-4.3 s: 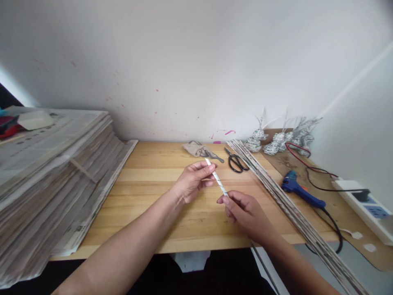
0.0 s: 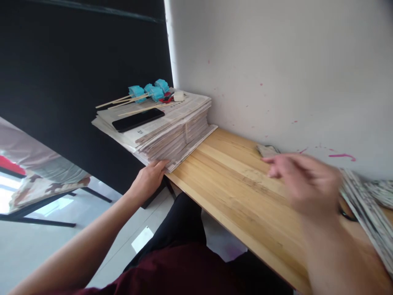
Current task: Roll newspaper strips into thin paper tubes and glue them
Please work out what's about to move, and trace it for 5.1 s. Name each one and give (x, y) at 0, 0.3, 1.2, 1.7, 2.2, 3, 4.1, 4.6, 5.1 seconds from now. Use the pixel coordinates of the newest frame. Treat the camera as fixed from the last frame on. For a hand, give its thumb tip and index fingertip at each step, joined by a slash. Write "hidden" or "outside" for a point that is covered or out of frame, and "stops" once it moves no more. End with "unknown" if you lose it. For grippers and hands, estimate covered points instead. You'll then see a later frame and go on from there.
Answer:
long folded newspaper strip: hidden hidden (223, 182) (231, 187) (240, 193) (245, 197) (258, 197) (269, 205) (274, 207)
newspaper strip: hidden hidden hidden hidden hidden hidden (224, 185) (216, 187) (214, 178)
left hand: (164, 169)/(169, 161) (168, 167)/(173, 165) (213, 222)/(229, 222) (226, 162)/(227, 162) (260, 166)/(253, 161) (257, 167)/(245, 169) (251, 160)/(244, 164) (253, 168)/(246, 172) (248, 164)/(245, 167)
right hand: (266, 165)/(259, 163) (245, 169)/(244, 173) (223, 184)/(222, 185) (232, 180)/(233, 180) (257, 160)/(254, 166) (254, 161)/(253, 166) (264, 160)/(255, 159) (268, 161)/(266, 154) (279, 157)/(272, 161)

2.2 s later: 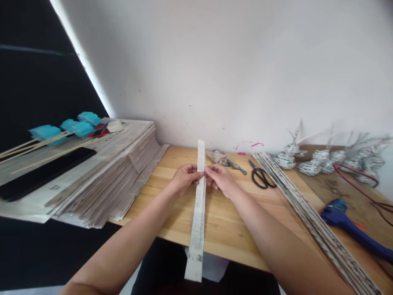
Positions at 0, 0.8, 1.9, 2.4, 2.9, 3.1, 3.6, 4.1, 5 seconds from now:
long folded newspaper strip: (200, 205) (206, 206) (217, 200) (226, 202) (231, 202) (223, 204) (222, 199) (224, 192) (225, 186)
newspaper strip: hidden hidden (186, 203) (177, 209) (172, 201) (169, 203) (171, 199) (175, 200) (145, 179)
left hand: (207, 173)/(203, 170) (206, 175)/(200, 179) (201, 170)/(198, 175) (204, 177)/(201, 181) (198, 175)/(198, 177) (194, 176)/(199, 171) (192, 174)/(188, 173) (183, 169)/(181, 172) (160, 160)/(159, 159)
right hand: (204, 169)/(205, 173) (203, 170)/(205, 174) (211, 165)/(205, 166) (214, 165)/(212, 159) (221, 159)/(218, 163) (220, 160)/(220, 166) (222, 160)/(224, 168) (221, 160)/(222, 168) (219, 163)/(219, 166)

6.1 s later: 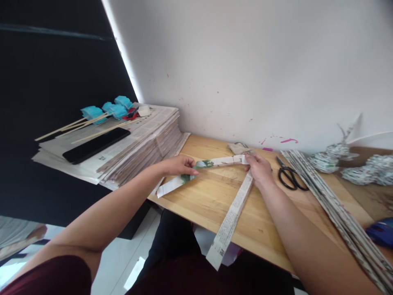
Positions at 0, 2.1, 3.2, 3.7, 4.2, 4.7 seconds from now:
long folded newspaper strip: (247, 178) (217, 237) (231, 205) (262, 207) (261, 206) (256, 199)
left hand: (199, 175)/(192, 173) (206, 185)/(203, 184) (217, 180)/(227, 185) (232, 259)/(250, 231) (228, 204)/(235, 185) (236, 252)/(249, 218)
right hand: (244, 155)/(243, 157) (234, 154)/(232, 164) (229, 173)/(223, 179) (249, 169)/(243, 183) (246, 166)/(245, 180) (244, 164)/(241, 176)

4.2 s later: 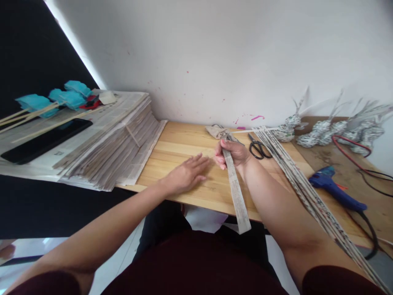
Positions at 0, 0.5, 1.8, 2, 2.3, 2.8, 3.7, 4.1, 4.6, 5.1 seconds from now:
long folded newspaper strip: (232, 174) (229, 169) (208, 173) (208, 178) (204, 177) (209, 178) (199, 184) (201, 167) (202, 166) (206, 176)
left hand: (206, 178)/(212, 162) (214, 215)/(225, 187) (173, 143)/(178, 144) (192, 142)/(204, 149) (187, 140)/(200, 142) unknown
right hand: (218, 141)/(218, 154) (217, 140)/(215, 152) (199, 149)/(194, 158) (196, 148)/(193, 157) (200, 140)/(199, 149) (196, 145)/(199, 153) (189, 183)/(179, 187) (203, 200)/(183, 192) (204, 187)/(191, 186) (203, 154)/(203, 158)

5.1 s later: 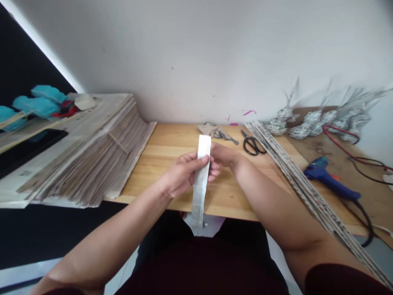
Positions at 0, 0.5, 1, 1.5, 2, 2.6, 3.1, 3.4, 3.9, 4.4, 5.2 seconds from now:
long folded newspaper strip: (200, 182) (204, 184) (204, 180) (209, 181) (207, 181) (211, 181) (209, 182) (204, 181) (201, 180) stops
left hand: (210, 157)/(213, 160) (221, 142)/(223, 147) (219, 142)/(217, 145) (220, 145)/(221, 148) (220, 143)/(219, 145) (217, 140)/(219, 139) (220, 139)/(220, 140) (222, 142)/(219, 146) (219, 137)/(216, 143) stops
right hand: (195, 156)/(196, 160) (223, 137)/(221, 140) (222, 133)/(223, 139) (223, 134)/(222, 129) (222, 130)/(225, 132) (220, 126)/(216, 128) (219, 130)/(215, 138) (219, 135)/(218, 141) (220, 134)/(217, 141) (217, 135)/(216, 141) (224, 129)/(218, 139)

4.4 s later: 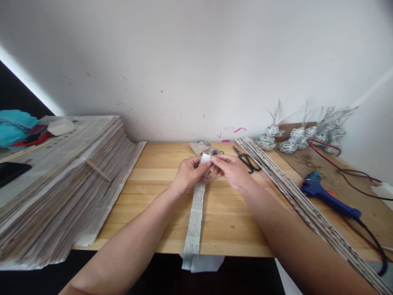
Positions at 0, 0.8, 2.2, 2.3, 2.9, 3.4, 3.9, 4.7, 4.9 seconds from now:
right hand: (211, 157)/(209, 163) (217, 150)/(212, 160) (211, 158)/(210, 163) (211, 157)/(210, 163) (210, 158)/(211, 162) (213, 156)/(213, 162) (211, 160)/(209, 163) (210, 157)/(216, 164) (213, 156)/(213, 163)

